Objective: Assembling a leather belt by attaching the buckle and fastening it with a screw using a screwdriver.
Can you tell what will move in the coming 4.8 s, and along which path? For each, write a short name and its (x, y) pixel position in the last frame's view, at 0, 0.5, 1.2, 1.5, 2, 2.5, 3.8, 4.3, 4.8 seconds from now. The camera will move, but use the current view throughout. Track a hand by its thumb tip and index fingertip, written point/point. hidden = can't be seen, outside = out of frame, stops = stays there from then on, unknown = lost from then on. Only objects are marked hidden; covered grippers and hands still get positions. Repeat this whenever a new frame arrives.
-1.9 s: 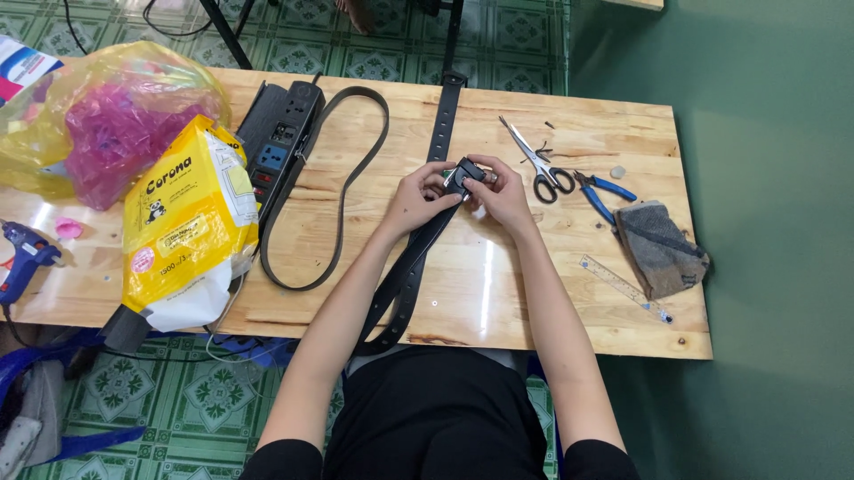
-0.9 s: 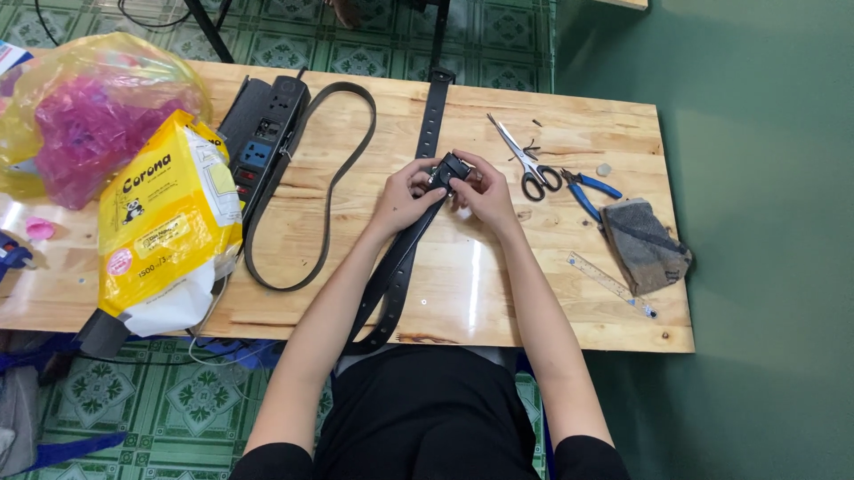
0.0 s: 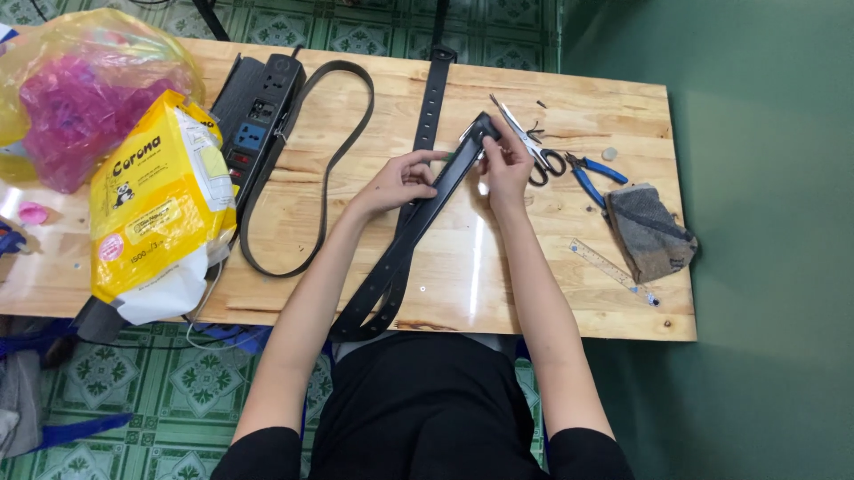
black stitched leather belt: (416, 220) (414, 209) (412, 208) (412, 212) (416, 196) (435, 193) (435, 187) (438, 170) (456, 159)
left hand: (437, 194)/(448, 153) (431, 194)/(434, 171) (435, 176)/(430, 147) (417, 245)/(440, 188) (435, 188)/(432, 151) (437, 204)/(436, 183) (431, 215)/(431, 192) (432, 198)/(432, 184) (419, 226)/(419, 217)
right hand: (487, 138)/(495, 117) (469, 148)/(503, 108) (447, 172)/(445, 133) (446, 174)/(450, 136) (515, 144)/(509, 111) (526, 135)/(518, 110) (460, 152)/(459, 167) (435, 174)/(439, 171) (468, 140)/(465, 148)

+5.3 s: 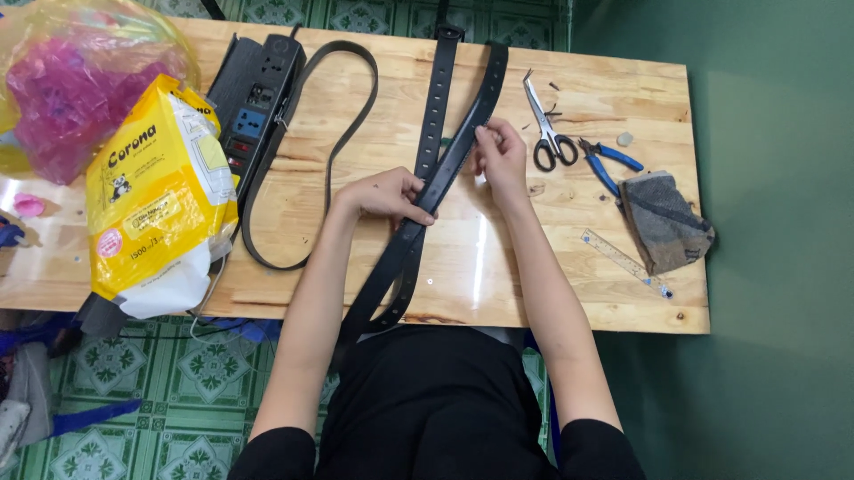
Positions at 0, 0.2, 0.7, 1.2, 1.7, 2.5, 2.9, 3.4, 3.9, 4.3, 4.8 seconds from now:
black stitched leather belt: (466, 136) (462, 117) (473, 97) (480, 94) (475, 99) (445, 93) (442, 91) (440, 98) (438, 95) (364, 108) (313, 91)
black belt with large holes: (426, 157) (426, 157) (426, 157) (426, 157) (426, 157) (426, 157) (426, 157) (426, 157) (426, 157) (426, 184) (400, 151)
clear plastic ruler: (626, 264) (626, 264) (626, 264) (626, 264) (626, 264) (626, 264) (626, 264) (589, 269) (477, 184) (482, 178) (486, 177)
left hand: (434, 228)/(437, 212) (450, 191)/(448, 181) (440, 188)/(438, 176) (448, 195)/(450, 179) (449, 167)/(445, 163) (432, 150)/(429, 150) (430, 153)/(430, 151) (430, 154)/(431, 152) (426, 140)/(435, 130) (360, 102)/(359, 104) (305, 103)/(304, 79)
right hand: (475, 134)/(473, 130) (445, 156)/(449, 153) (447, 159)/(453, 147) (464, 150)/(461, 143) (461, 150)/(465, 137) (577, 211)/(586, 200) (610, 275)/(608, 257) (580, 266)/(581, 253) (497, 144)/(495, 120) (494, 151)/(493, 135) (496, 150)/(497, 133)

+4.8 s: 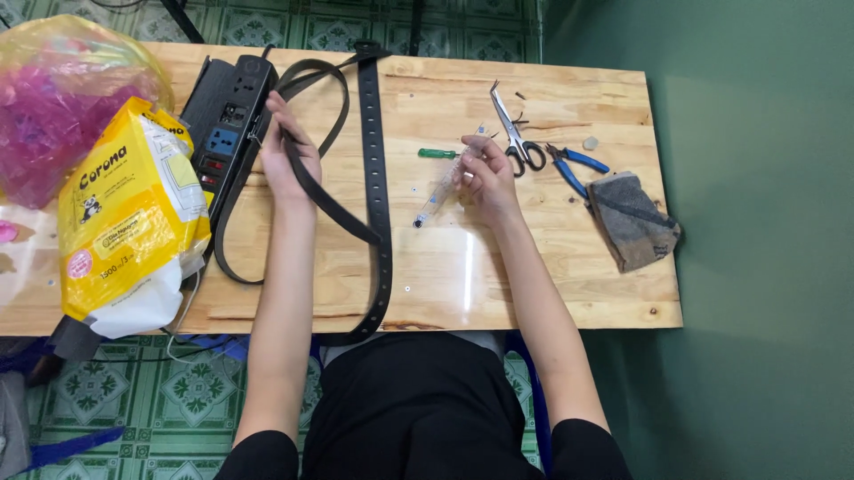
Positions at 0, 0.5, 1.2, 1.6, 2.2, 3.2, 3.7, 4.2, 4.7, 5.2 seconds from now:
black stitched leather belt: (284, 107) (390, 111) (417, 124) (416, 127) (398, 121) (402, 124) (413, 125) stops
clear plastic ruler: (448, 183) (472, 148) (456, 152) (481, 153) (403, 178) (378, 201) (378, 223) (411, 220) (404, 219) (403, 217)
left hand: (276, 119)/(275, 96) (402, 159)/(400, 147) (433, 207)/(435, 186) (427, 210)/(429, 181) (414, 177)/(405, 135) (416, 160)/(415, 136) (419, 175)/(421, 148) (406, 184)/(410, 153) (416, 187)/(406, 165) (414, 186)/(403, 166)
right hand: (464, 157)/(464, 141) (499, 146)/(508, 141) (441, 175)/(450, 155) (484, 146)/(484, 136) (442, 179)/(422, 165) (425, 185)/(429, 150) (424, 194)/(429, 154) (437, 199)/(425, 163) (419, 196)/(419, 146) (420, 196)/(419, 147)

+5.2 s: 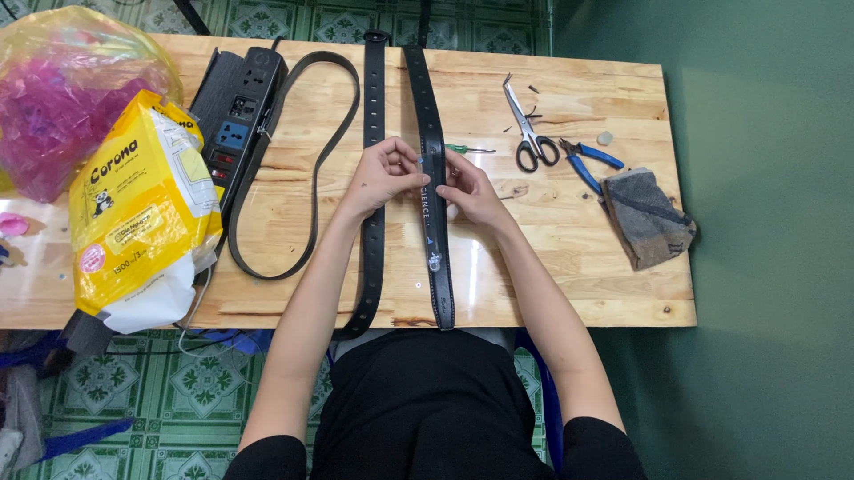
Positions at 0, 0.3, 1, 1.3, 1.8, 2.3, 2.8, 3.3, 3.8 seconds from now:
left hand: (427, 180)/(417, 160) (429, 183)/(418, 163) (430, 180)/(419, 163) (429, 177)/(419, 158) (428, 179)/(421, 150) (432, 179)/(425, 147) (436, 176)/(432, 144) (434, 185)/(441, 134) (437, 190)/(437, 139)

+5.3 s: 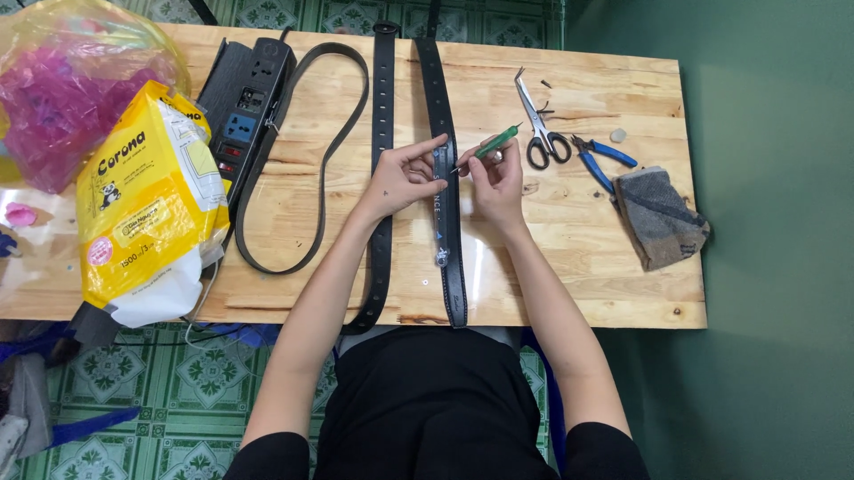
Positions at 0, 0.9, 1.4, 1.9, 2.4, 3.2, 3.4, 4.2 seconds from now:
clear plastic ruler: (440, 205) (433, 206) (426, 210) (421, 211) (421, 209) (413, 208) (419, 267) (419, 267)
green-handled screwdriver: (487, 148) (485, 149) (483, 155) (478, 158) (506, 144) (483, 167) stops
left hand: (441, 186)/(441, 138) (439, 187)/(436, 146) (446, 181)/(431, 135) (440, 183)/(430, 126) (437, 179)/(426, 121) (441, 188)/(412, 120) (446, 183)/(438, 152) (449, 160)/(442, 152)
right hand: (472, 157)/(484, 144) (470, 159)/(481, 147) (464, 161)/(476, 151) (458, 164)/(474, 157) (488, 148)/(508, 134) (489, 172)/(491, 150) (493, 173)/(483, 157) (480, 168)/(475, 158)

